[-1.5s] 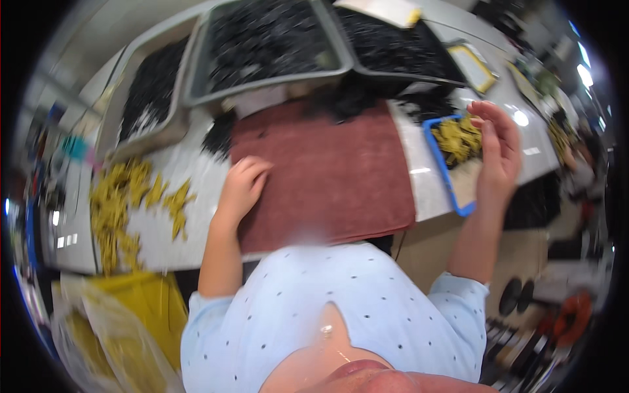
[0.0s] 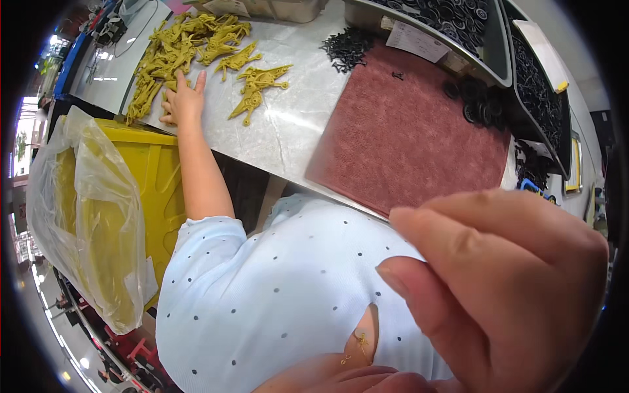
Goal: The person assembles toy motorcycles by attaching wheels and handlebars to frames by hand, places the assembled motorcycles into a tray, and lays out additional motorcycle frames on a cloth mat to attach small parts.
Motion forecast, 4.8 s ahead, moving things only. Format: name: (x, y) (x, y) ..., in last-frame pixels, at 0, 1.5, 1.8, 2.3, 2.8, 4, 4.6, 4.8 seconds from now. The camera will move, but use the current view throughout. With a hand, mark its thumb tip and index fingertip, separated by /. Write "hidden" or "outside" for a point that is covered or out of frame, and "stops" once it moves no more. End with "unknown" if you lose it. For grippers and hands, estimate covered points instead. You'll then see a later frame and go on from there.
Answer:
yellow motorcycle frame half: hidden (271, 74) (271, 74) (277, 68) (371, 148) (382, 170) (371, 172) (378, 173)
yellow motorcycle frame half: hidden hidden hidden hidden (377, 148) (390, 167) (378, 171) (385, 174)
left hand: (203, 74)/(176, 75) (293, 106)/(278, 86) (310, 124)/(295, 97) (287, 77)/(268, 61) (384, 119)/(392, 121) (396, 132)/(411, 151) (385, 144)/(393, 156) (394, 146)/(399, 160)
right hand: (435, 179)/(440, 126) (412, 236)/(419, 197) (410, 225)/(416, 185) (401, 217)/(404, 180) (383, 161)/(380, 129) (404, 166)/(409, 162) (394, 173)/(402, 169) (396, 178)/(405, 176)

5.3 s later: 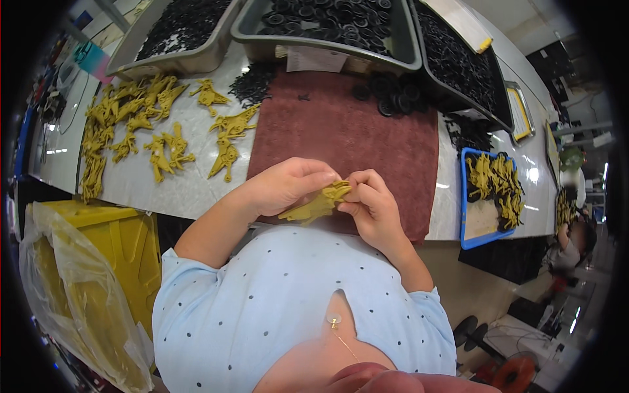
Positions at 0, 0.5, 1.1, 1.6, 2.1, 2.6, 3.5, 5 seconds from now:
yellow motorcycle frame half: (314, 204) (295, 134) (293, 124) (286, 123) stops
yellow motorcycle frame half: (319, 203) (328, 182) (404, 155) (440, 178) stops
yellow motorcycle frame: (234, 123) (234, 123) (234, 123) (241, 121) (207, 130) (304, 189) (224, 175) (224, 175)
yellow motorcycle frame: (225, 157) (225, 157) (225, 157) (225, 157) (228, 146) (205, 160) stops
yellow motorcycle frame half: (177, 145) (177, 145) (177, 145) (177, 145) (177, 145) (177, 145) (172, 149) (293, 159)
left hand: (330, 174)/(338, 187) (305, 122)/(302, 123) (284, 138)/(289, 114) (240, 128)/(229, 105) (223, 136)/(217, 132) (295, 190)/(298, 173) (190, 134)/(186, 119) (305, 176)/(296, 125)
right hand: (339, 206)/(347, 202) (353, 185)/(360, 187) (423, 167)/(423, 172) (454, 190)/(457, 198) (452, 180)/(456, 182) (312, 203)/(306, 180) (243, 146)/(241, 125) (303, 154)/(293, 149)

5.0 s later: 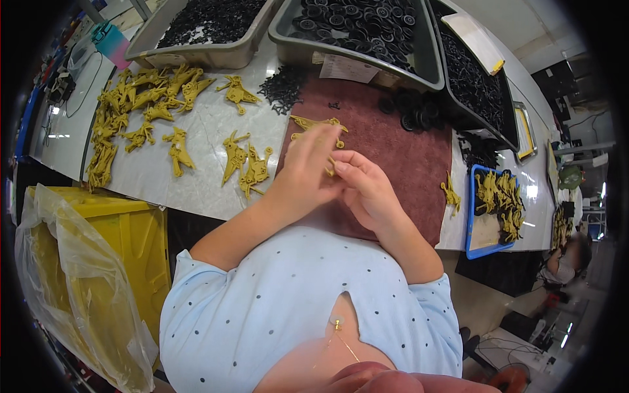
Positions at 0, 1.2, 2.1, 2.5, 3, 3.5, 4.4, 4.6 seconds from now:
yellow motorcycle frame half: (329, 165) (369, 161) (378, 145) stops
yellow motorcycle frame half: (325, 165) (274, 152) (260, 156) (260, 156) (260, 156) (260, 156) hidden hidden
yellow motorcycle frame half: (178, 150) (178, 150) (179, 137) (255, 117) (365, 153) (359, 181) (392, 186) (389, 189)
yellow motorcycle frame half: hidden hidden (176, 139) (268, 116) (386, 158) (384, 187) (428, 196) (426, 199)
left hand: (338, 182)/(336, 133) (275, 164)/(268, 116) (194, 144)/(167, 137) (250, 138)/(242, 111) (342, 166)/(352, 142) (364, 195)/(366, 166) (397, 209)/(402, 180) (390, 205)/(396, 179)
right hand: (341, 162)/(328, 155) (392, 172)/(387, 161) (397, 152)/(409, 139) (382, 167)/(385, 155) (375, 176)/(381, 173) (372, 190)/(374, 190) (396, 205)/(398, 205) (397, 207)/(398, 207)

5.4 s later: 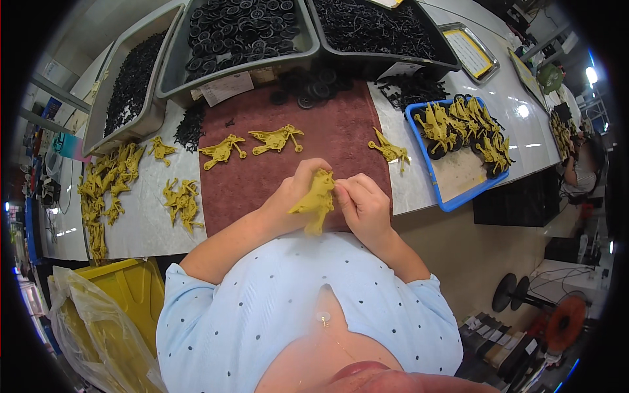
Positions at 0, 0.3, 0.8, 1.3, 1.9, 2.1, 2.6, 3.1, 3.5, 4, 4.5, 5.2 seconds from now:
yellow motorcycle frame half: (316, 199) (324, 210) (329, 191) (323, 152) (341, 135) stops
yellow motorcycle frame half: (318, 201) (327, 211) (332, 191) (413, 143) (393, 143) (394, 139) stops
yellow motorcycle frame half: hidden hidden hidden hidden hidden hidden (137, 159) (161, 181) (214, 187) (222, 186) (215, 204) (224, 197)
yellow motorcycle frame half: hidden hidden hidden hidden hidden hidden (139, 158) (165, 178) (224, 181) (232, 180) (227, 198) (193, 194)
left hand: (327, 198)/(323, 165) (332, 202)/(334, 174) (340, 195)/(342, 162) (350, 166)/(353, 160) (366, 165)/(374, 159) (327, 157)/(328, 151) (144, 172)/(133, 159) (140, 175)/(149, 173) (187, 185)/(206, 169) (236, 196)/(228, 174) (221, 205)/(214, 200) (178, 187)/(182, 175)
right hand: (337, 188)/(336, 185) (346, 194)/(347, 189) (348, 184)/(346, 180) (425, 157)/(425, 156) (402, 154)/(404, 139) (410, 152)/(409, 134) (362, 142)/(360, 122) (227, 179)/(213, 166) (223, 198)/(212, 166) (243, 185)/(229, 175) (233, 205)/(230, 201) (246, 198)/(253, 192)

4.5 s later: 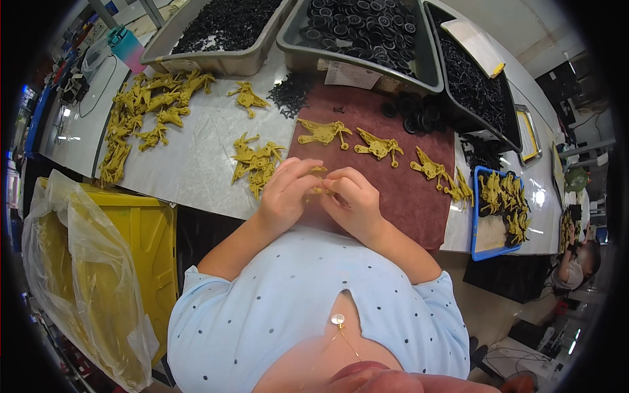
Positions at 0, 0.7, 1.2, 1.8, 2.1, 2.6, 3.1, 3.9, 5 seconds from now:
yellow motorcycle frame half: (313, 179) (260, 157) (247, 155) (247, 155) hidden hidden hidden hidden hidden
yellow motorcycle frame half: hidden hidden (192, 85) (188, 83) (258, 112) (363, 171) (398, 175) (384, 225) (363, 185)
left hand: (313, 185)/(315, 178) (253, 143)/(263, 134) (236, 107)/(251, 87) (200, 80)/(195, 71) (245, 86)/(248, 92) (344, 148)/(333, 164) (393, 194)/(405, 169) (369, 225)/(374, 218) (219, 96)/(226, 78)
right hand: (324, 190)/(328, 185) (332, 187)/(342, 185) (347, 191)/(352, 185) (350, 192)/(353, 187) (349, 175)/(348, 158) (371, 188)/(381, 172) (395, 189)/(406, 182) (377, 228)/(380, 214) (395, 195)/(399, 188)

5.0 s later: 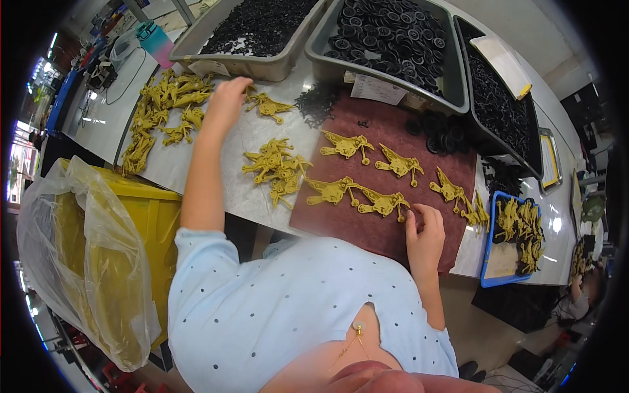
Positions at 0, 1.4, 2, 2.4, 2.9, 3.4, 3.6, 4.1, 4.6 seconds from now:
yellow motorcycle frame half: (244, 91) (450, 237) (443, 218) (453, 215) stops
yellow motorcycle frame half: (244, 91) (505, 231) (315, 158) (334, 143) (334, 143) (334, 143) (334, 143) hidden hidden
small black plastic part: hidden hidden hidden hidden hidden hidden (490, 179) (483, 160) (473, 171)
left hand: (245, 100)/(253, 83) (392, 205)/(405, 198) (265, 151)/(267, 138) (295, 172)/(299, 156) (272, 156)/(277, 141) (304, 142)/(313, 129) (387, 176)/(407, 167) (437, 233)/(447, 202) (436, 235)/(447, 201)
right hand: (411, 214)/(416, 208) (431, 241)/(440, 242) (440, 230)/(447, 226) (463, 225)/(468, 212) (464, 219)/(468, 211) (482, 211)/(485, 205) (489, 180)/(491, 177) (483, 169)/(484, 164) (478, 177)/(473, 167)

